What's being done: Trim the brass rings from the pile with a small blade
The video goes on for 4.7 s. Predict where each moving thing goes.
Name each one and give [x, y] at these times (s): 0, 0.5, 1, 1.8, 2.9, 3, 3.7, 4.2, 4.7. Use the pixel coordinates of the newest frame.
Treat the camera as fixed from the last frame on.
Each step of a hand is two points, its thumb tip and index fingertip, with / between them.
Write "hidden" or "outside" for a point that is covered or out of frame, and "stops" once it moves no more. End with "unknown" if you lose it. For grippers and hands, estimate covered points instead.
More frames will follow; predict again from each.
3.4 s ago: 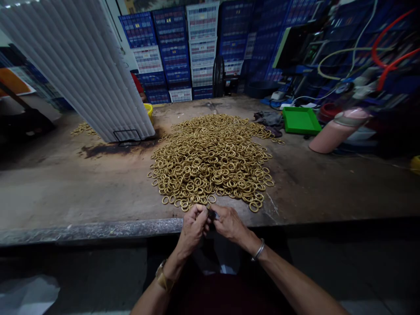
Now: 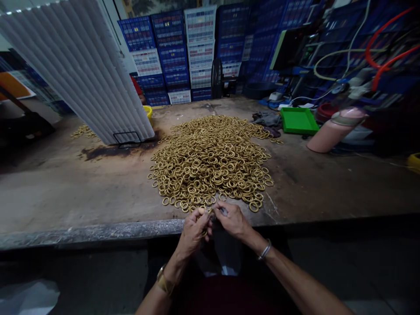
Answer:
small dark blade: [222, 211] [215, 217] [216, 205] [207, 199] [228, 201] [227, 201] [225, 203] [220, 213] [219, 213]
brass ring: [211, 212] [211, 214] [222, 235] hidden hidden hidden hidden hidden hidden
left hand: [209, 213]/[209, 219] [208, 212]/[208, 220] [220, 235]/[217, 243] [218, 250]/[212, 263] [213, 214]/[220, 210] [214, 213]/[220, 211] [214, 212]/[215, 217] [212, 212]/[212, 216] [212, 212]/[212, 217]
right hand: [215, 209]/[214, 214] [217, 220]/[213, 222] [217, 207]/[214, 204] [210, 202]/[207, 200] [218, 210]/[216, 205] [217, 208]/[216, 206] [216, 206]/[219, 212] [218, 215]/[216, 218] [219, 217]/[214, 218]

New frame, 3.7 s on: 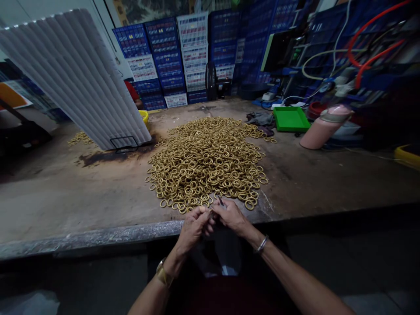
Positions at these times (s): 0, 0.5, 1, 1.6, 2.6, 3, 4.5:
small dark blade: [221, 202] [217, 212] [216, 213] [215, 215] [214, 216] [210, 198] [219, 195]
brass ring: [213, 214] [209, 210] [209, 211] [207, 215] [209, 219] [198, 217] hidden
left hand: [210, 212]/[212, 217] [208, 211]/[209, 215] [208, 211]/[208, 217] [205, 217]/[207, 221] [210, 225]/[211, 230] [199, 218]/[204, 223] [205, 203]/[205, 197]
right hand: [213, 206]/[216, 211] [215, 215]/[213, 218] [216, 216]/[212, 218] [216, 217]/[212, 219] [216, 221]/[213, 222] [209, 200]/[208, 197] [210, 200]/[212, 203]

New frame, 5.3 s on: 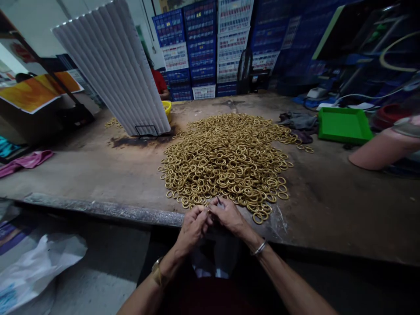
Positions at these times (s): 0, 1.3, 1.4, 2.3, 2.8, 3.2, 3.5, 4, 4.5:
small dark blade: [219, 203] [208, 216] [214, 206] [221, 201] [224, 203] [224, 203] [222, 206] [221, 212] [218, 207]
brass ring: [209, 211] [201, 219] [207, 226] hidden hidden hidden hidden hidden hidden
left hand: [207, 210]/[209, 219] [201, 221]/[202, 229] [202, 225]/[204, 233] [201, 207]/[202, 212] [208, 210]/[210, 205] [206, 212]/[209, 213] [209, 213]/[211, 215] [208, 213]/[207, 218] [206, 220]/[206, 226]
right hand: [209, 205]/[212, 210] [214, 219]/[209, 217] [216, 212]/[212, 208] [218, 202]/[217, 204] [214, 208]/[216, 211] [213, 206]/[216, 211] [211, 207]/[215, 215] [215, 210]/[213, 214] [219, 213]/[216, 209]

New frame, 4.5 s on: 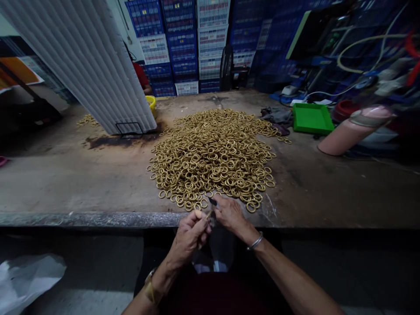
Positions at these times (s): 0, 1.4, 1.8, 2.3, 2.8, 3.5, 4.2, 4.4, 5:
small dark blade: [213, 202] [217, 205] [216, 200] [209, 213] [217, 196] [222, 208] [220, 206] [212, 213] [213, 193]
brass ring: hidden hidden hidden hidden hidden [209, 209] [210, 209] [208, 207] [197, 208]
left hand: [205, 216]/[205, 222] [207, 210]/[208, 212] [204, 207]/[205, 215] [205, 208]/[203, 214] [203, 211]/[205, 216] [205, 207]/[206, 209] [208, 210]/[208, 216] [208, 209]/[207, 215] [202, 210]/[204, 216]
right hand: [215, 208]/[211, 204] [206, 204]/[208, 206] [207, 202]/[208, 208] [212, 217]/[206, 216] [218, 199]/[218, 194] [213, 206]/[214, 208] [213, 205]/[212, 209] [215, 216]/[210, 217] [212, 194]/[214, 192]

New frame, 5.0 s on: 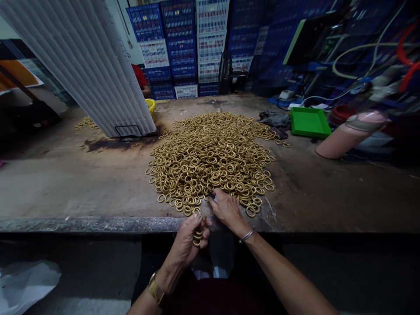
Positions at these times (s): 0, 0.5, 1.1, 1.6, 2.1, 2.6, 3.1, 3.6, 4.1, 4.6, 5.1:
small dark blade: [213, 197] [214, 200] [217, 212] [217, 210] [216, 215] [211, 221] [208, 193] [212, 192] [221, 206] [218, 203] [217, 207]
brass ring: hidden [209, 204] [205, 214] [206, 216] [207, 216] [206, 216] [196, 215] [196, 213] hidden hidden hidden
left hand: [201, 215]/[203, 222] [198, 214]/[200, 218] [203, 213]/[204, 218] [205, 215]/[205, 220] [204, 217]/[205, 222] [205, 217]/[204, 226] [196, 220]/[200, 224] [193, 216]/[197, 220] [203, 211]/[204, 212] [203, 213]/[204, 215] [203, 216]/[204, 221]
right hand: [212, 198]/[214, 196] [213, 202]/[212, 200] [208, 211]/[208, 212] [208, 209]/[210, 214] [210, 215]/[211, 219] [214, 225]/[209, 224] [210, 196]/[209, 189] [210, 194]/[208, 193] [209, 211]/[212, 215] [207, 207]/[210, 211] [206, 209]/[207, 214]

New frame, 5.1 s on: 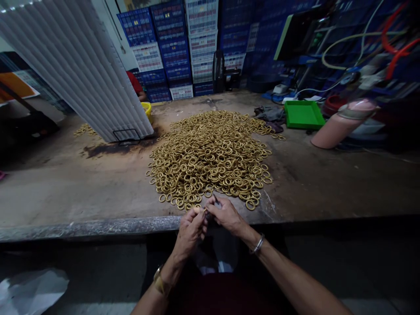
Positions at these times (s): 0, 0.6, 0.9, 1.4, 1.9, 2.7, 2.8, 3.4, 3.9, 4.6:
small dark blade: [217, 202] [209, 214] [209, 216] [210, 191] [214, 191] [220, 201] [219, 201] [212, 216] [214, 192] [213, 190]
handful of brass rings: hidden hidden hidden [192, 235] [193, 230] hidden hidden hidden [200, 240] [196, 236]
brass ring: [205, 212] [204, 212] [204, 212] [197, 210] [196, 209] hidden hidden hidden hidden hidden
brass ring: hidden hidden hidden hidden hidden [209, 211] [208, 212] [208, 210] [197, 211] [197, 210]
left hand: [203, 211]/[205, 216] [201, 211]/[201, 218] [202, 214]/[202, 221] [195, 212]/[198, 217] [196, 208]/[198, 216] [209, 211]/[209, 220] [208, 211]/[209, 220] [208, 212]/[207, 219] [204, 215]/[205, 223] [202, 216]/[202, 219]
right hand: [206, 205]/[207, 210] [210, 219]/[207, 221] [211, 219]/[207, 220] [211, 195]/[210, 189] [213, 194]/[211, 193] [208, 206]/[212, 211] [208, 206]/[212, 211] [215, 220]/[210, 222] [215, 196]/[214, 191] [215, 195]/[212, 189]

